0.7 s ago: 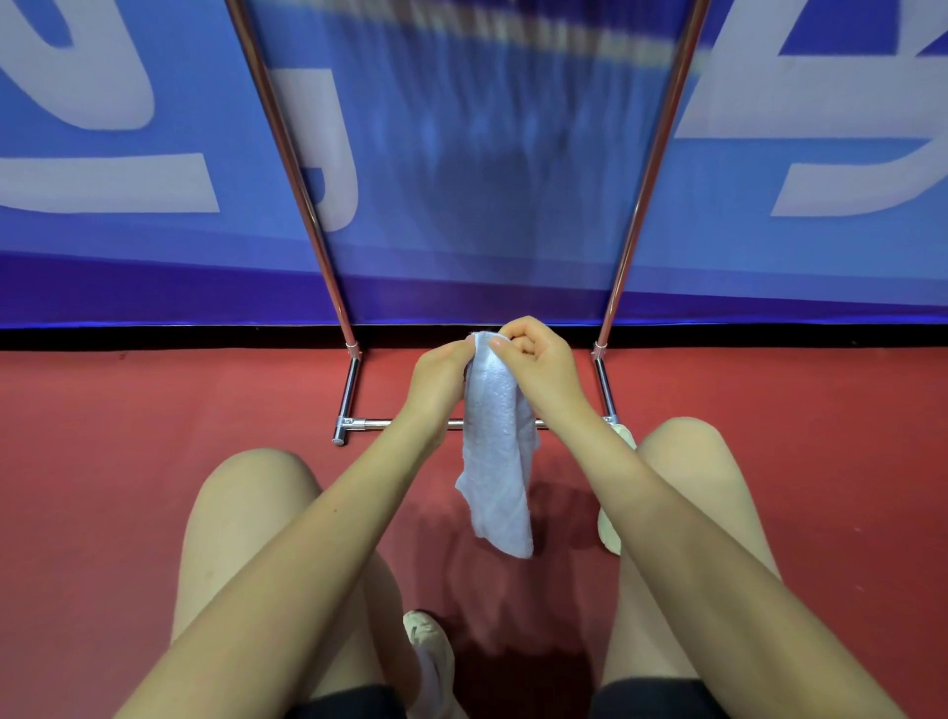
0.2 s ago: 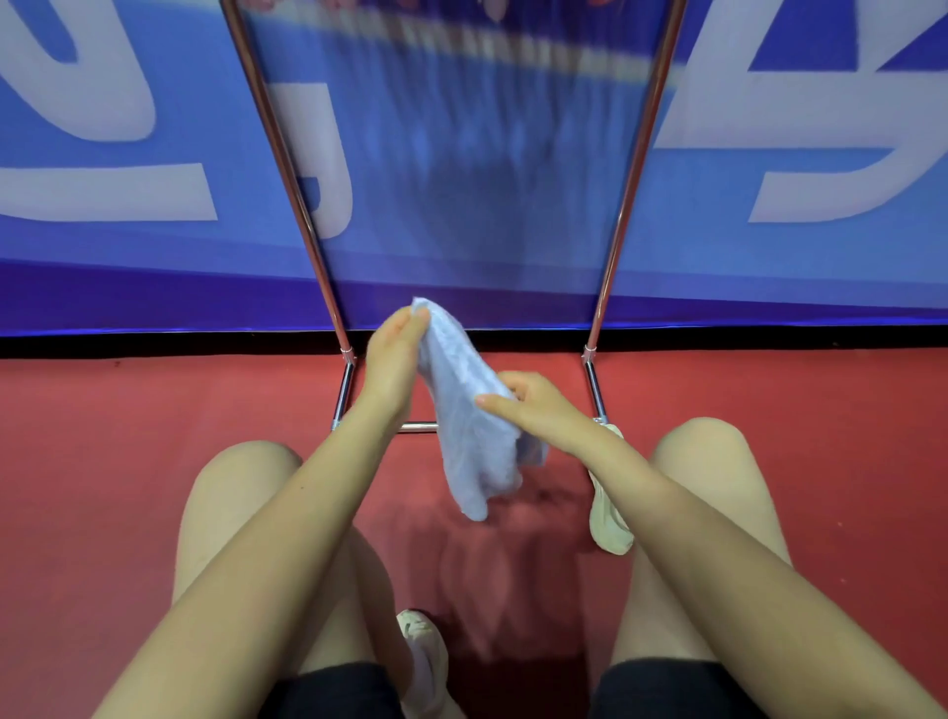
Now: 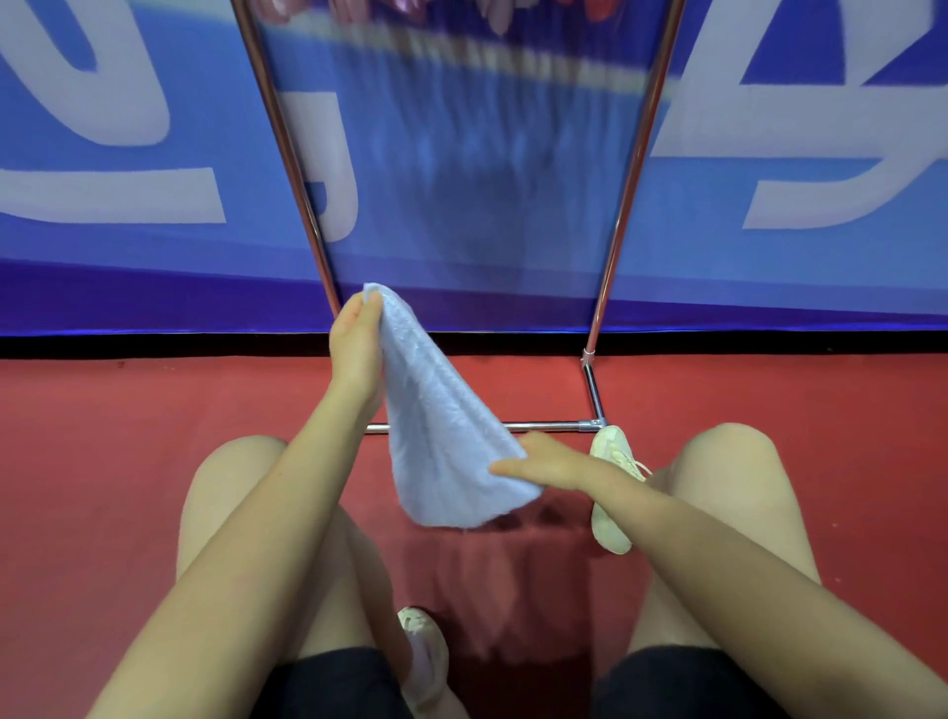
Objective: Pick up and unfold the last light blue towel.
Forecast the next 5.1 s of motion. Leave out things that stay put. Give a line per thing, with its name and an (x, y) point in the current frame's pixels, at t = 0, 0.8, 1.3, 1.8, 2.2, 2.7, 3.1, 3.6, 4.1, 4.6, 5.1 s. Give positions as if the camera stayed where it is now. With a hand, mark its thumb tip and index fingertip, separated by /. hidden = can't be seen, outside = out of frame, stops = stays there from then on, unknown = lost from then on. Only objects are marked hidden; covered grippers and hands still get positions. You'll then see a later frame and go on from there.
light blue towel: (441, 426) (472, 399) (468, 407) (512, 418) (499, 389) (498, 410) (491, 400) (469, 383) (478, 381) (478, 370) (472, 416)
left hand: (381, 302)/(391, 312) (379, 309)/(389, 332) (349, 320)/(359, 338) (439, 340)/(438, 348) (489, 327)/(508, 332) (484, 323)/(502, 332) (490, 325)/(508, 323) (457, 304)/(472, 312) (443, 292)/(455, 312) (430, 291)/(446, 302) (440, 330)/(448, 350)
right hand: (485, 469)/(506, 473) (592, 405)/(597, 403) (587, 367)/(599, 380) (580, 351)/(584, 363) (525, 331)/(522, 339) (501, 325)/(509, 313) (508, 322)/(508, 322) (519, 348)/(530, 321) (528, 325)/(531, 335) (517, 336)/(528, 320) (514, 349)/(524, 359)

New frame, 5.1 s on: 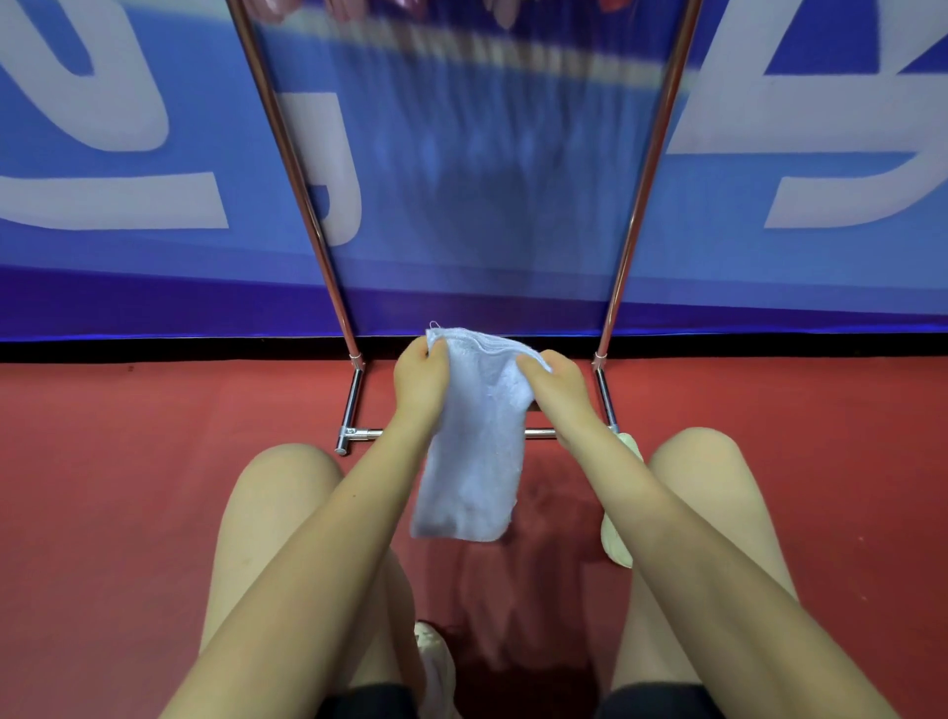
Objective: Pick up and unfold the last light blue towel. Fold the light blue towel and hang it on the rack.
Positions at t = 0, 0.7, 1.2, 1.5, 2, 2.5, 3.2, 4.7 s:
light blue towel: (477, 433) (477, 404) (490, 435) (499, 423) (441, 378) (541, 308) outside outside
left hand: (443, 343)/(452, 363) (469, 332)/(491, 333) (464, 326)/(494, 336) (484, 331)/(502, 334) (382, 270)/(410, 269) (420, 267)/(410, 249) outside outside
right hand: (521, 362)/(532, 373) (488, 344)/(508, 341) (507, 324)/(502, 338) (533, 321)/(507, 337) (456, 410)/(458, 396) (528, 252)/(513, 242) outside outside

